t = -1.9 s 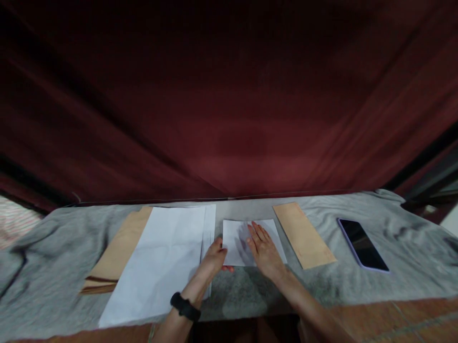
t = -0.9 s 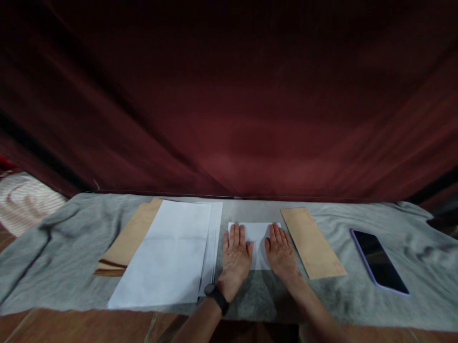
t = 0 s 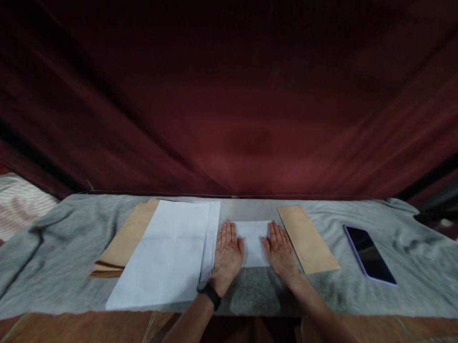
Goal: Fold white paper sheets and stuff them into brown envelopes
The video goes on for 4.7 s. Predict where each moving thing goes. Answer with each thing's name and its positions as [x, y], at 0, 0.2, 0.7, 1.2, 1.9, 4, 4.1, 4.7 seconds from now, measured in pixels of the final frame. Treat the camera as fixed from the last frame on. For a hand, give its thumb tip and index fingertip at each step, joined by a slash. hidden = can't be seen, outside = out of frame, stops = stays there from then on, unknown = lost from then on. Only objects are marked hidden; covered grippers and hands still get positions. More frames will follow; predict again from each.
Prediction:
left hand: [239, 241]/[232, 226] [242, 242]/[240, 225] [245, 248]/[243, 230] [244, 250]/[237, 231] [244, 250]/[237, 233] [234, 247]/[233, 235] [239, 241]/[237, 230] [247, 235]/[242, 222]
right hand: [264, 240]/[271, 225] [261, 240]/[265, 226] [263, 243]/[268, 226] [275, 234]/[277, 222] [274, 229]/[275, 234] [252, 256]/[248, 239] [253, 256]/[248, 240] [262, 252]/[263, 234]

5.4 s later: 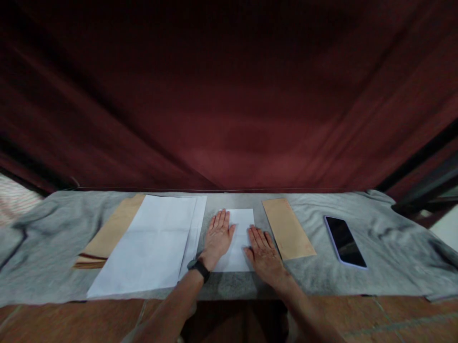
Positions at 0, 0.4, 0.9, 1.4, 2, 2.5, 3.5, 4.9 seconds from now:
folded white paper sheet: [237, 239] [235, 236] [235, 238] [233, 238] [234, 242] [235, 246] stops
left hand: [233, 227]/[228, 214] [248, 266]/[245, 243] [263, 269]/[247, 241] [245, 246]/[246, 242] [221, 255]/[220, 243] [241, 242]/[241, 229] [225, 246]/[222, 229] [223, 224]/[223, 220]
right hand: [248, 249]/[248, 231] [253, 247]/[250, 231] [253, 239]/[250, 240] [257, 232]/[254, 235] [252, 237]/[247, 232] [252, 247]/[249, 235] [240, 239]/[246, 223] [253, 232]/[255, 222]

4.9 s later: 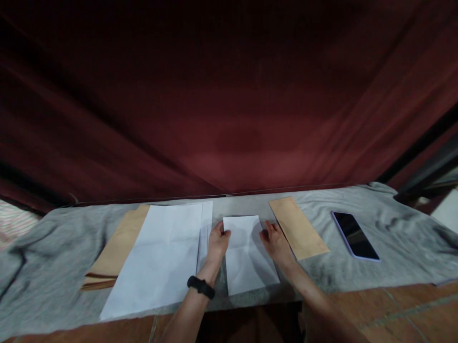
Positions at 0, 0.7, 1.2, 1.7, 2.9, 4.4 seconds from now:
folded white paper sheet: [247, 252] [248, 233] [246, 254] [245, 244] [244, 241] [243, 238]
left hand: [233, 229]/[232, 224] [230, 245]/[239, 247] [239, 291]/[241, 281] [225, 252]/[226, 259] [224, 244]/[223, 246] [244, 249]/[239, 232]
right hand: [263, 233]/[263, 223] [271, 241]/[263, 237] [267, 272]/[265, 275] [264, 244]/[266, 251] [259, 232]/[265, 232] [249, 246]/[246, 229]

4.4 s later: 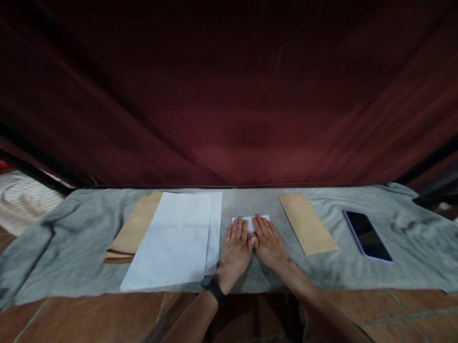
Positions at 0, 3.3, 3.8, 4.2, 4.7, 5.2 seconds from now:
folded white paper sheet: [251, 229] [258, 231] [257, 231] [254, 228] [258, 219] [257, 222]
left hand: [252, 239]/[247, 223] [257, 246]/[245, 226] [257, 246]/[245, 226] [250, 244]/[253, 233] [244, 227]/[249, 226] [252, 225]/[250, 222]

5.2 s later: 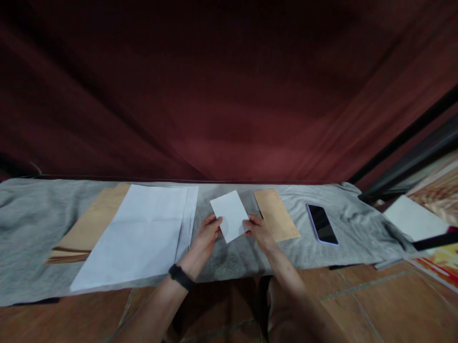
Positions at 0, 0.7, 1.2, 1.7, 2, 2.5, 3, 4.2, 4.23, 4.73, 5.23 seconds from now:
folded white paper sheet: [230, 215] [233, 221] [232, 226] [231, 227] [232, 226] [233, 226] [239, 212] [243, 216] [243, 216] [234, 212] [242, 215]
left hand: [225, 219]/[224, 216] [221, 226]/[214, 227] [222, 234]/[218, 234] [226, 225]/[227, 221] [235, 235]/[232, 220] [225, 232]/[218, 218] [223, 220]/[213, 207] [233, 229]/[231, 229] [234, 229]/[231, 230] [214, 219]/[217, 217] [220, 226]/[227, 218]
right hand: [241, 222]/[241, 222] [249, 217]/[244, 209] [233, 232]/[236, 218] [238, 231]/[242, 216] [242, 231]/[244, 217] [250, 226]/[251, 217] [251, 218]/[250, 219] [248, 220]/[247, 218] [248, 220]/[247, 218] [242, 222]/[241, 216] [250, 222]/[250, 219]

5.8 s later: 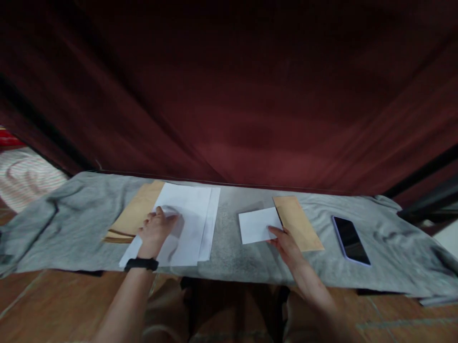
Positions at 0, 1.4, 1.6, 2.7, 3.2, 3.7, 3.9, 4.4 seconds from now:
folded white paper sheet: [260, 225] [249, 227] [246, 227] [256, 223] [256, 224] [255, 229] stops
brown envelope: [136, 210] [146, 208] [146, 209] [149, 208] [164, 198] [181, 186] [213, 195] [234, 204]
left hand: [176, 215]/[160, 211] [147, 213]/[127, 219] [147, 215]/[124, 220] [155, 218]/[132, 219] unknown
right hand: [271, 230]/[271, 227] [259, 230]/[261, 227] [256, 229]/[258, 226] [264, 226]/[268, 223] [264, 228]/[269, 224] unknown

